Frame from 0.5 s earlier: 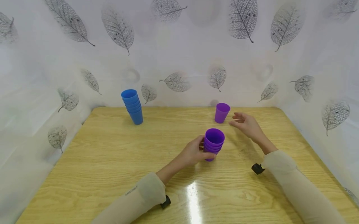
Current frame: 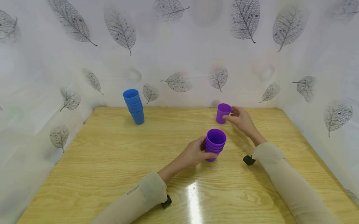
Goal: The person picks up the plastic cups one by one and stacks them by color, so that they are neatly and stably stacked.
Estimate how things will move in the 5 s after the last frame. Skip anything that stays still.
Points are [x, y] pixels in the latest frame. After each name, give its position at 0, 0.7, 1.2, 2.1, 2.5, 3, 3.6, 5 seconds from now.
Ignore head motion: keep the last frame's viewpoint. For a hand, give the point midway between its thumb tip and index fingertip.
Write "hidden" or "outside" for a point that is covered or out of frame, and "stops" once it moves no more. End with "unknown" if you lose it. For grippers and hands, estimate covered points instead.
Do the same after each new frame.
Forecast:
single purple plastic cup: [223, 113] [221, 113] [211, 114] [218, 113] [225, 117] [225, 126] [223, 129] [209, 128]
stack of purple plastic cups: [215, 145] [215, 145] [215, 145] [214, 145] [214, 145] [214, 146] [214, 146] [207, 138]
left hand: [215, 149] [215, 150] [215, 150] [215, 150] [215, 150] [216, 151] [216, 150] [209, 141]
right hand: [228, 111] [220, 110] [210, 111] [218, 110] [225, 114] [225, 123] [223, 127] [234, 132]

